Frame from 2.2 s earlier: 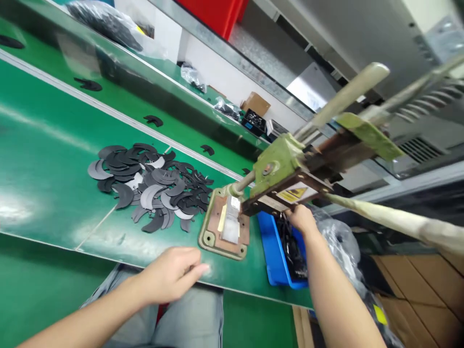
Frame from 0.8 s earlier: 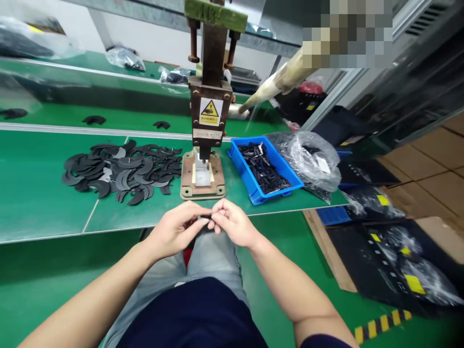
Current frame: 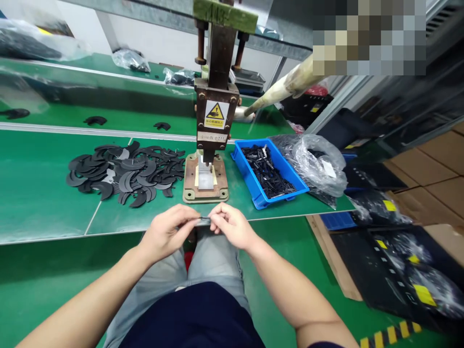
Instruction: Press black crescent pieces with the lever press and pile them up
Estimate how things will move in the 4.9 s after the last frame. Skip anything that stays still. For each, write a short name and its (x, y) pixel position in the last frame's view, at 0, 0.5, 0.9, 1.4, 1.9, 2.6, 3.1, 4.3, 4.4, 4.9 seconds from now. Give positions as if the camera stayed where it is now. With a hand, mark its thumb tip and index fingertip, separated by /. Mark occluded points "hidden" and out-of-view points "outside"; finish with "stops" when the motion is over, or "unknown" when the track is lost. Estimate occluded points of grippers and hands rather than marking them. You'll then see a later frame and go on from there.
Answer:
tape-wrapped press lever: (297, 79) (302, 77) (261, 147) (254, 150) (253, 146) (251, 147) (252, 151) stops
thin black strip: (204, 221) (204, 168) stops
black crescent piece: hidden hidden hidden hidden (93, 179) (90, 185) hidden hidden (181, 193) (186, 192)
left hand: (194, 221)/(199, 218) (198, 170)/(201, 170) (201, 170)/(201, 165) (166, 182)/(162, 180) (101, 177)/(94, 174) (103, 197)/(86, 193) unknown
right hand: (214, 213)/(214, 219) (312, 83)/(313, 41) (258, 167)/(258, 171) (252, 180)/(249, 178) (250, 178)/(249, 176) (248, 181)/(251, 180) (248, 180)/(248, 180) (247, 182)/(249, 183) (251, 182)/(251, 182) (252, 182)/(249, 184)

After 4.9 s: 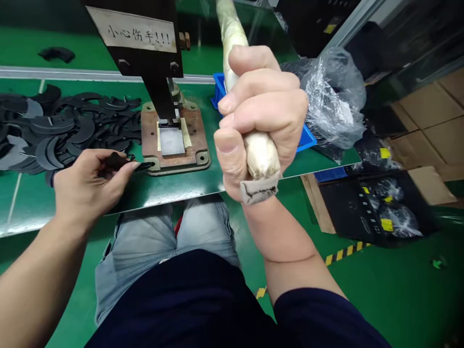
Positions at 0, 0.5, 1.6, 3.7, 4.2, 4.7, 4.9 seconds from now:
tape-wrapped press lever: (236, 43) (237, 21) outside outside (228, 2) stops
black crescent piece: (125, 162) (121, 147) (166, 129) (168, 123) stops
black crescent piece: hidden hidden hidden hidden (113, 110) (147, 110) (149, 120)
left hand: (137, 165)/(124, 156) (127, 149)/(120, 142) (181, 119)/(176, 118) (119, 135)/(114, 129) (120, 113)/(113, 120) (156, 114)/(149, 122) (157, 111)/(146, 124)
right hand: (226, 125)/(225, 134) (223, 129)/(228, 128) (220, 119)/(231, 119) stops

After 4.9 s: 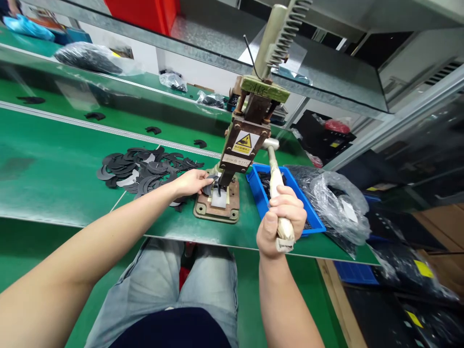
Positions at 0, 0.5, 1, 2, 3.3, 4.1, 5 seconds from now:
tape-wrapped press lever: (276, 181) (276, 180) (289, 171) (340, 130) stops
thin black strip: hidden hidden hidden (212, 229) hidden (210, 269) (212, 272)
black crescent piece: (219, 189) (219, 189) (219, 189) (205, 231) (178, 248) (202, 265) (202, 270)
black crescent piece: (210, 184) (211, 181) (211, 186) (200, 230) (179, 244) (195, 268) (192, 274)
left hand: (217, 181)/(206, 185) (218, 186)/(207, 183) (219, 186)/(213, 184) (199, 225)/(192, 221) (180, 245)/(169, 254) (187, 266)/(195, 267) (198, 262)/(200, 256)
right hand: (269, 212)/(273, 213) (270, 211)/(274, 212) (295, 186)/(303, 176) (208, 239)/(208, 234) (233, 272)/(233, 262) (196, 267)/(196, 268) (205, 274)/(203, 274)

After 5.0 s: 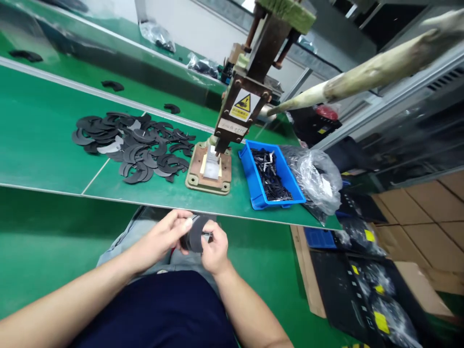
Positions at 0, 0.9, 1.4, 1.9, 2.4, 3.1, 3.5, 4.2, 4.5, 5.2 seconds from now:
tape-wrapped press lever: (348, 85) (348, 85) (348, 85) (348, 85) (348, 85) (348, 85) (348, 85) (348, 85) (332, 100) (274, 147)
thin black strip: (206, 234) (264, 154) hidden hidden hidden hidden hidden hidden hidden hidden
black crescent piece: (196, 233) (258, 159) hidden hidden hidden hidden hidden hidden hidden hidden
black crescent piece: (188, 233) (251, 156) hidden hidden hidden hidden hidden hidden hidden hidden
thin black strip: hidden hidden hidden hidden hidden (239, 198) (220, 208) (213, 161) (216, 159) (216, 159)
left hand: (194, 222)/(196, 219) (177, 189)/(172, 197) (180, 197)/(171, 203) (178, 202)/(169, 207) (181, 204)/(170, 208) (208, 207)/(210, 196) (210, 213)/(214, 204) (209, 162)/(205, 162) (211, 160)/(212, 162) (171, 157)/(173, 154)
right hand: (200, 234)/(198, 234) (263, 152)/(262, 153) unknown

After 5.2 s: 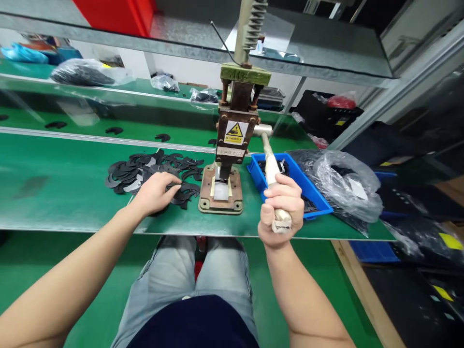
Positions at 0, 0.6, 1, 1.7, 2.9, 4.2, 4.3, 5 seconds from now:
black crescent piece: hidden hidden (197, 183) (216, 180) (221, 183) stops
black crescent piece: hidden hidden hidden hidden (179, 194) (209, 178) (209, 178) (212, 177)
left hand: (180, 187)/(182, 184) (180, 192)/(185, 190) (200, 181)/(202, 179) (224, 180)/(213, 178) (177, 199)/(182, 193) (216, 179)/(206, 179) (217, 178)/(207, 179) (219, 179)/(210, 179)

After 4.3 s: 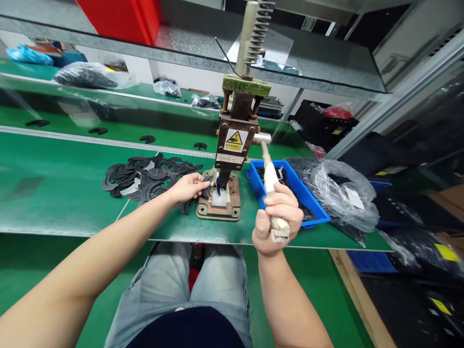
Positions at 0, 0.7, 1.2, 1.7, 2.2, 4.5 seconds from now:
tape-wrapped press lever: (270, 174) (271, 175) (270, 174) (320, 116) stops
black crescent piece: (218, 189) (218, 189) (218, 189) (213, 189) (215, 225) hidden
black crescent piece: (207, 184) (210, 183) (210, 183) (204, 189) (203, 224) hidden
left hand: (215, 184)/(205, 185) (217, 185)/(208, 185) (217, 187)/(206, 183) (211, 189)/(200, 191) (212, 224)/(199, 225) (206, 222)/(197, 230)
right hand: (260, 210)/(270, 212) (261, 210)/(269, 212) (262, 209)/(271, 211) (291, 169)/(305, 154) (208, 223)/(210, 224) unknown

